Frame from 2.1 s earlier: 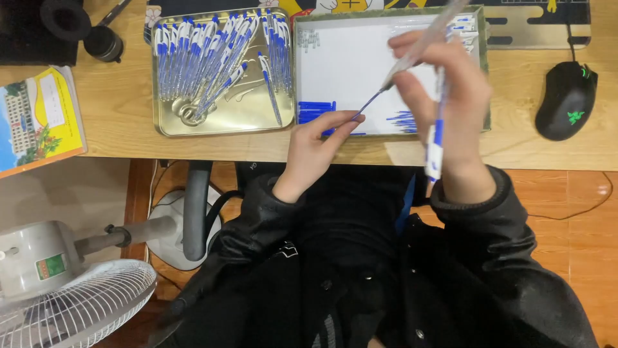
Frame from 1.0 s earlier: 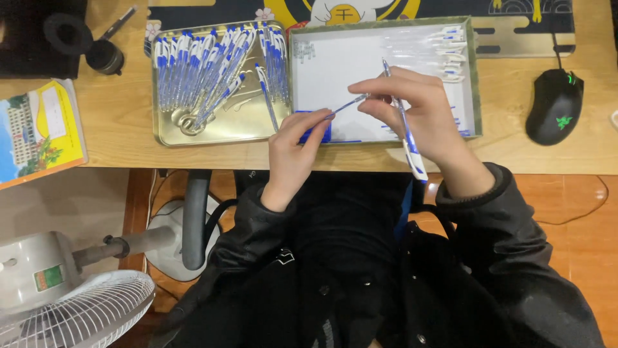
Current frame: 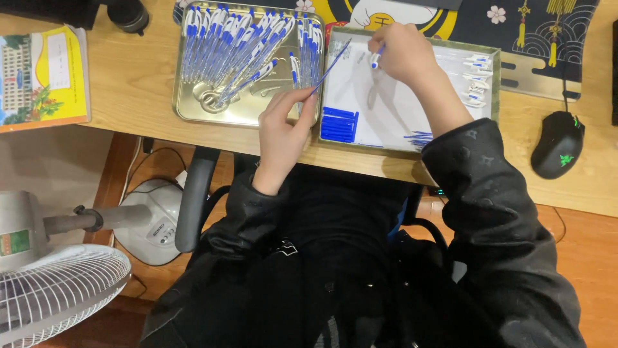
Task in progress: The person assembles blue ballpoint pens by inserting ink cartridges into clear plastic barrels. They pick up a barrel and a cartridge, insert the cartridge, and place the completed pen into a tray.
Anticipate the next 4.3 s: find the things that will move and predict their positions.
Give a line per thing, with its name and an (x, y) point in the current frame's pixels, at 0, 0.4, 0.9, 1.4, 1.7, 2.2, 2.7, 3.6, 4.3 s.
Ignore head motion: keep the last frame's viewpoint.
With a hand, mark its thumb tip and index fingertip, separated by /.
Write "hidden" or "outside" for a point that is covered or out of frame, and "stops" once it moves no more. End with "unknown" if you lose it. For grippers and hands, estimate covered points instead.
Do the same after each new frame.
blue and white ballpoint pen: (379, 55) (352, 77) (346, 73) (410, 95) (441, 126) (465, 153) (471, 146) (448, 170) (482, 166)
thin blue ink refill: (332, 65) (335, 65) (331, 66) (350, 73) (409, 92) hidden hidden hidden hidden
clear pen with white clip: (247, 83) (247, 83) (247, 83) (247, 83) (247, 83) (247, 83) (269, 78) (403, 123) (431, 116)
left hand: (312, 102)/(316, 91) (316, 103)/(320, 94) (313, 103)/(317, 93) (331, 109)/(336, 104) (335, 109)/(337, 88) (284, 76)/(278, 59) (281, 79)/(277, 69) (401, 120)/(418, 103) (427, 116)/(427, 93)
right hand: (394, 57)/(372, 51) (355, 56)/(360, 56) (349, 59)/(358, 55) (365, 69)/(351, 55) (408, 104)/(406, 89) (452, 139)/(442, 136) (451, 131)/(446, 124) (400, 152)/(395, 154) (438, 131)/(440, 125)

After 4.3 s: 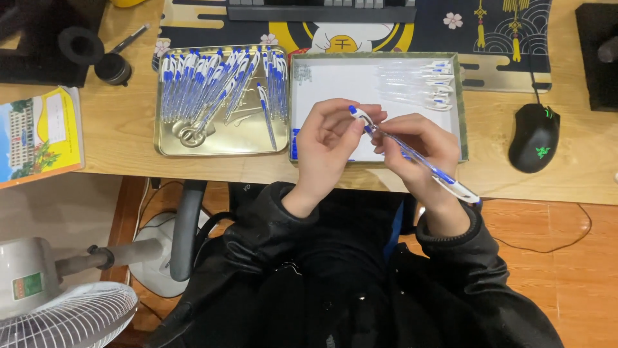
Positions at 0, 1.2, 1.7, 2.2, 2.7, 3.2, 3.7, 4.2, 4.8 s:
blue and white ballpoint pen: (425, 164) (410, 170) (452, 148) (357, 147) (370, 145) (400, 140) (404, 141) (458, 124) (431, 118)
clear pen with white clip: (367, 123) (372, 139) (318, 133) (329, 110) (339, 86) (392, 91) (383, 93) (465, 78) (418, 106)
blue pen plunger: hidden (382, 139) (408, 112) (334, 143) stops
thin blue ink refill: hidden hidden hidden hidden hidden hidden (375, 118) (359, 101) (346, 95)
left hand: (362, 123)/(358, 102) (376, 141)/(379, 130) (336, 120)/(345, 108) (300, 103)/(292, 97) (305, 102)/(298, 102) (357, 118)/(350, 111) (370, 132)/(371, 123) (340, 121)/(343, 114) (332, 119)/(333, 110)
right hand: (379, 135)/(381, 130) (377, 136)/(381, 125) (428, 100)/(426, 100) (338, 130)/(335, 123) (339, 116)/(331, 102) (376, 102)/(370, 97) (377, 106)/(377, 96) (439, 94)/(445, 90) (428, 114)/(430, 107)

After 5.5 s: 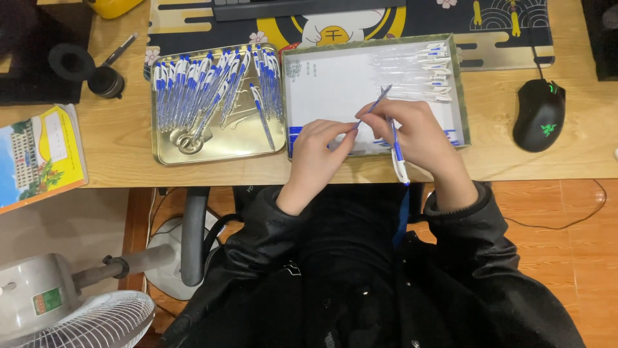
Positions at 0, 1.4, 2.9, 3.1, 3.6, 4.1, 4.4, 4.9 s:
blue and white ballpoint pen: (397, 145) (418, 135) (425, 126) (425, 121) (426, 121) (425, 121) (430, 107) (466, 152)
thin blue ink refill: (372, 107) (399, 139) hidden hidden hidden hidden hidden hidden
clear pen with white clip: (237, 87) (237, 87) (237, 87) (237, 87) (237, 87) (226, 71) (296, 91) (362, 98)
left hand: (354, 134)/(356, 127) (321, 76)/(324, 64) (232, 81)/(225, 81) (234, 84)/(224, 83) (237, 93)/(231, 86) (228, 74)/(223, 69) (311, 99)/(305, 76) (355, 105)/(339, 85)
right hand: (361, 117)/(360, 120) (407, 129)/(405, 131) (417, 114)/(419, 121) (419, 110)/(420, 118) (415, 113)/(415, 106) (416, 113)/(415, 104) (407, 94)/(410, 83) (423, 106)/(403, 103)

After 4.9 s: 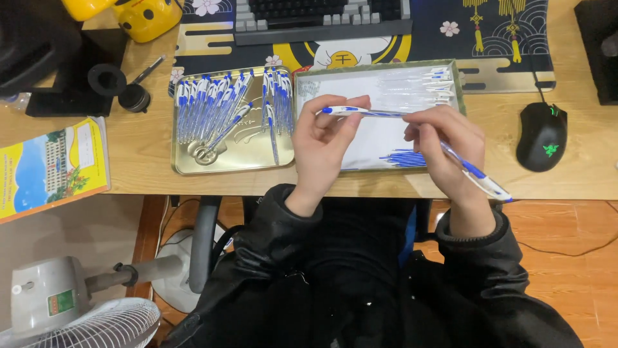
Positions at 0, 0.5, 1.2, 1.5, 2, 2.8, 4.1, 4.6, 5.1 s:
blue and white ballpoint pen: (464, 164) (455, 181) (450, 180) (457, 178) (457, 179) (421, 195) (382, 145) (496, 110) (447, 83)
clear pen with white clip: (365, 112) (383, 131) (383, 133) (385, 136) (383, 134) (348, 156) (373, 91) (500, 32) (422, 68)
thin blue ink refill: hidden hidden hidden hidden hidden hidden hidden (370, 112) (358, 101)
left hand: (359, 119)/(345, 100) (378, 133)/(385, 116) (384, 138)/(386, 121) (385, 141)/(387, 123) (386, 138)/(390, 123) (354, 158)/(369, 147) (345, 129)/(340, 117) (343, 132)/(350, 126) (341, 128)/(345, 120)
right hand: (423, 121)/(404, 119) (398, 142)/(405, 139) (394, 140)/(399, 141) (396, 142)/(399, 141) (397, 142)/(399, 142) (399, 174)/(403, 166) (353, 111)/(350, 108) (467, 44)/(466, 42) (438, 65)/(442, 58)

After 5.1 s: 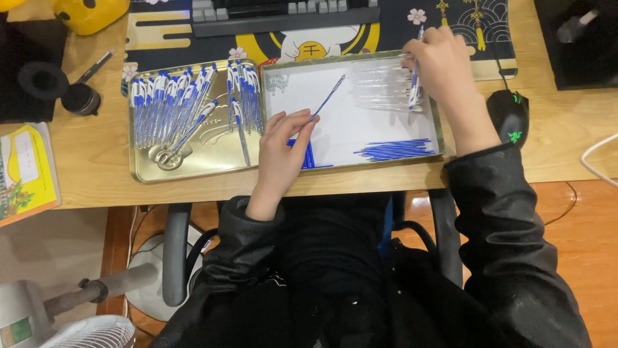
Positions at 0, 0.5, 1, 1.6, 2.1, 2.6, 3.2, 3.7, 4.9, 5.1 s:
blue and white ballpoint pen: (416, 75) (371, 108) (288, 92) (303, 114) (420, 133) (499, 105) (493, 116) (494, 117) (455, 182) (406, 186)
thin blue ink refill: (328, 97) (314, 92) (246, 65) (280, 79) (387, 139) (387, 139) (387, 139) (387, 139) hidden hidden
clear pen with white clip: (240, 131) (240, 131) (240, 131) (240, 131) (240, 131) (238, 130) (228, 125) (225, 124) (342, 119) (345, 121)
left hand: (312, 128)/(316, 118) (295, 122)/(297, 116) (237, 115)/(237, 107) (262, 122)/(269, 113) (238, 130)/(227, 118) (244, 133)/(230, 120) (227, 136)/(224, 117) (224, 132)/(216, 116) (343, 110)/(348, 88) (332, 105)/(356, 83)
right hand: (406, 57)/(410, 49) (321, 87)/(305, 81) (287, 102)/(290, 98) (250, 91)/(252, 101) (389, 124)/(389, 112) (495, 101)/(499, 78) (492, 110)/(492, 96) (493, 110)/(492, 99) (458, 156)/(394, 124) (363, 155)/(364, 128)

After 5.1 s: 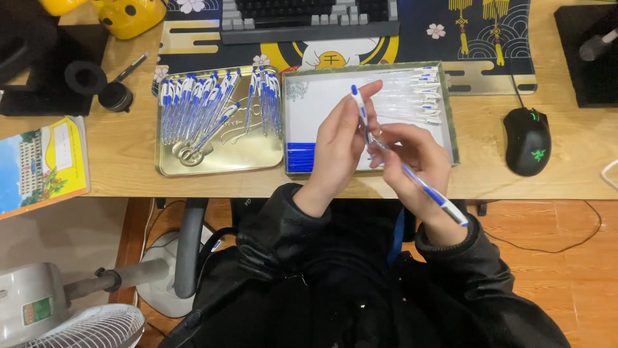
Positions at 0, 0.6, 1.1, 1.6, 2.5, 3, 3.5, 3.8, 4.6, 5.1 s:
blue and white ballpoint pen: (421, 184) (417, 173) (428, 193) (426, 182) (351, 159) (390, 144) (388, 132) (491, 84) (402, 104) (327, 87)
clear pen with white clip: (364, 118) (371, 118) (376, 137) (355, 159) (354, 118) (354, 97) (357, 86) (443, 44) hidden hidden
blue pen plunger: hidden hidden hidden (380, 151) (328, 153) stops
thin blue ink refill: hidden hidden hidden hidden hidden hidden hidden (350, 121) (321, 103) (271, 90)
left hand: (352, 102)/(377, 82) (361, 121)/(368, 103) (378, 135)/(379, 121) (377, 158)/(378, 150) (275, 112)/(283, 108) (339, 134)/(341, 118) (348, 142)/(344, 108) (337, 141)/(342, 131) (312, 127)/(312, 118) (270, 118)/(269, 107)
right hand: (380, 151)/(382, 125) (385, 133)/(387, 128) (410, 141)/(392, 126) (382, 154)/(387, 150) (333, 145)/(335, 145) (352, 109)/(336, 104) (351, 104)/(347, 99) (444, 44)/(438, 31) (365, 82)/(359, 84) (309, 89)/(320, 103)

